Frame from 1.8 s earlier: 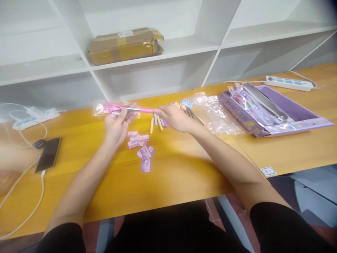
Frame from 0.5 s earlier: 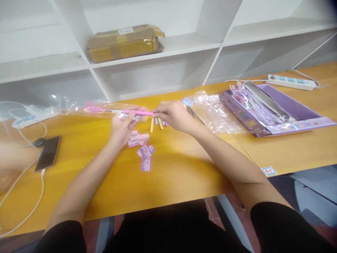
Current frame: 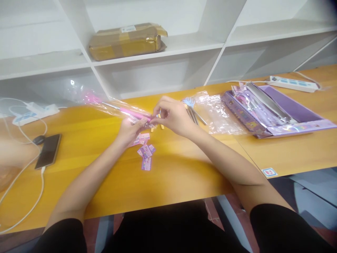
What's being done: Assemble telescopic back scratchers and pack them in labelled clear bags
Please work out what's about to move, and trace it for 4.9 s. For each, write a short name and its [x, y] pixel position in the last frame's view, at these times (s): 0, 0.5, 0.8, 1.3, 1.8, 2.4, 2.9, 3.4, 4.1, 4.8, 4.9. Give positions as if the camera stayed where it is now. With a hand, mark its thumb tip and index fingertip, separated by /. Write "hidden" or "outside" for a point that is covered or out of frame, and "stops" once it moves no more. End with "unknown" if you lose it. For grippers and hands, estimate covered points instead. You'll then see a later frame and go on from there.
pink back scratcher: [118, 109] [121, 105] [126, 105] [135, 106] [133, 101] [127, 100] [129, 110] [127, 102] [133, 97] [133, 92] [133, 92]
clear plastic bag: [107, 103] [115, 100] [122, 101] [132, 102] [129, 97] [120, 93] [123, 108] [121, 98] [128, 89] [128, 84] [127, 82]
left hand: [148, 117]/[149, 117] [148, 118]/[148, 118] [148, 120]/[147, 120] [148, 117]/[150, 126] [156, 127]/[150, 130] [152, 122]/[150, 132] [152, 124]/[150, 135] [151, 121]/[151, 127] [154, 126]/[151, 128] [152, 125]/[146, 133] [151, 124]/[145, 133]
right hand: [147, 119]/[156, 118] [148, 132]/[149, 124] [151, 126]/[151, 127] [150, 125]/[153, 127] [152, 123]/[155, 125] [151, 121]/[155, 122] [148, 119]/[155, 115] [147, 119]/[148, 114] [149, 124]/[156, 127] [149, 120]/[153, 129] [150, 120]/[153, 129]

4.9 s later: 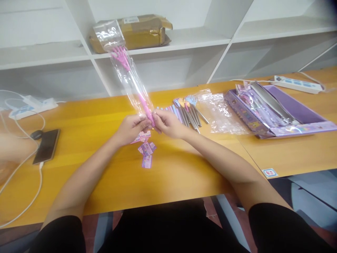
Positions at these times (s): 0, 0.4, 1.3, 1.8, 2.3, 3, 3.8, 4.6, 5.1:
pink back scratcher: [135, 87] [134, 89] [138, 82] [140, 87] [128, 125] [125, 142] [124, 148] stops
clear plastic bag: [130, 76] [127, 78] [133, 69] [137, 74] [125, 116] [124, 135] [123, 139] [129, 140] [126, 141]
left hand: [154, 121]/[146, 130] [153, 123]/[147, 131] [151, 128]/[152, 123] [149, 120]/[147, 120] [114, 92]/[116, 93] [118, 94]/[114, 94] [117, 91]/[113, 107] [131, 108]/[124, 100] [125, 98]/[117, 91]
right hand: [152, 117]/[155, 126] [154, 117]/[155, 125] [154, 117]/[158, 124] [150, 122]/[153, 127] [140, 150]/[143, 154] [133, 170]/[135, 174] [133, 173]/[138, 175] [133, 173]/[133, 174] [148, 150]/[147, 143]

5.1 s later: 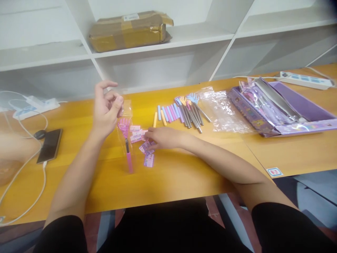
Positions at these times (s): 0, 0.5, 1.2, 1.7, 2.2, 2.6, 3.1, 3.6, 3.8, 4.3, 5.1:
pink back scratcher: [127, 147] [128, 149] [135, 156] [143, 163] [146, 166] [146, 167] [146, 167] [148, 162] [149, 161] [150, 162] [150, 157]
clear plastic bag: [127, 141] [128, 142] [135, 148] [143, 155] [146, 158] [146, 159] [146, 158] [147, 154] [148, 154] [149, 154] [148, 149]
purple label card: [147, 148] [148, 146] [164, 94] [154, 109] [152, 113] [149, 117] [147, 122] [146, 122] [146, 122] [149, 121] [146, 115]
left hand: [125, 97]/[117, 90] [125, 100]/[125, 106] [133, 104]/[144, 105] [132, 101]/[152, 108] [133, 99]/[155, 114] [135, 100]/[156, 118] [135, 101]/[155, 115] [133, 101]/[152, 107] [133, 100]/[152, 107] [134, 102]/[152, 106] [132, 99]/[148, 100]
right hand: [150, 149]/[148, 142] [151, 152]/[147, 143] [164, 97]/[172, 87] [157, 107]/[154, 103] [154, 111]/[152, 103] [154, 111]/[147, 111] [152, 117]/[142, 115] [154, 119]/[141, 117] [154, 119]/[141, 117] [156, 118]/[143, 115] [142, 126]/[143, 132]

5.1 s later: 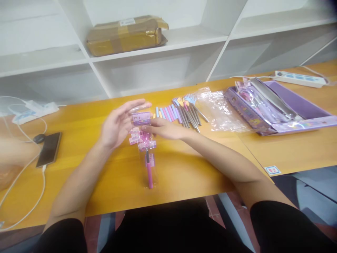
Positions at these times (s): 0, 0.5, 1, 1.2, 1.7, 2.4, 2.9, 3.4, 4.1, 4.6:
pink back scratcher: [148, 159] [148, 159] [147, 160] [147, 160] [147, 160] [150, 161] [149, 161] [149, 161] [148, 158] [146, 148]
clear plastic bag: [146, 150] [147, 151] [146, 152] [146, 152] [146, 152] [149, 153] [148, 153] [148, 153] [147, 151] [144, 142]
purple label card: [141, 118] [141, 118] [142, 119] [142, 119] [141, 118] [144, 117] [143, 118] [142, 118] [140, 117] [136, 111]
left hand: [129, 103]/[145, 103] [132, 103]/[144, 103] [144, 113]/[146, 111] [146, 116]/[147, 111] [145, 121]/[146, 110] [150, 121]/[146, 110] [150, 121]/[146, 110] [148, 122]/[146, 110] [146, 120]/[143, 108] [134, 111]/[133, 105]
right hand: [140, 128]/[141, 134] [140, 125]/[145, 134] [139, 126]/[145, 135] [139, 126]/[146, 136] [139, 126]/[146, 135] [138, 120]/[150, 131] [142, 122]/[152, 131] [146, 123]/[152, 131] [144, 117]/[145, 126] [143, 147]/[149, 146]

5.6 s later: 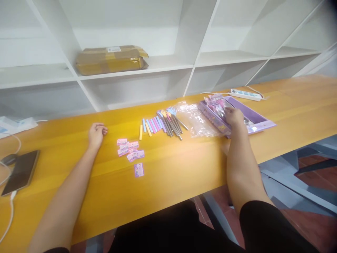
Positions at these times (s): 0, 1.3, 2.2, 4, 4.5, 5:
metal rod with blue claw: [179, 120] [176, 118] [180, 117] [59, 211] [131, 98] [139, 101]
blue handle grip: [144, 125] [144, 125] [153, 124] [110, 123] [82, 132] hidden
left hand: [102, 129]/[103, 125] [113, 131]/[114, 128] [147, 133]/[145, 115] [117, 126]/[115, 122] [119, 122]/[120, 117] [119, 121]/[120, 118]
right hand: [225, 109]/[219, 112] [180, 123]/[180, 121] [178, 123]/[178, 121] [89, 237]/[65, 225] [140, 99]/[149, 105] [144, 95]/[145, 102]

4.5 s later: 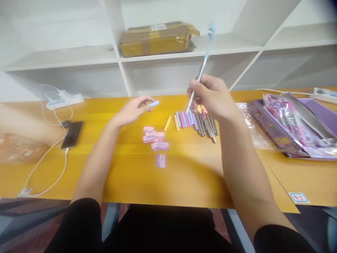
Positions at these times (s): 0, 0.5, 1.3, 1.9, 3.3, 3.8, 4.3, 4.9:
metal rod with blue claw: [201, 72] [202, 82] [201, 85] [188, 82] [181, 98] [178, 101] [176, 104] [175, 105]
blue handle grip: [152, 105] [153, 103] [145, 106] [136, 99] [141, 106] [144, 107] [145, 109] [145, 110]
left hand: [151, 106]/[152, 102] [154, 105]/[156, 102] [152, 105]/[159, 99] [140, 99]/[150, 95] [144, 108]/[153, 105] [146, 109]/[156, 106] [148, 111]/[157, 108] [150, 111]/[156, 109]
right hand: [184, 82]/[193, 92] [190, 78]/[187, 87] [189, 80]/[182, 90] [229, 51]/[214, 71] [201, 78]/[194, 94] [197, 84]/[189, 98] [190, 90]/[184, 102] [190, 94]/[181, 104]

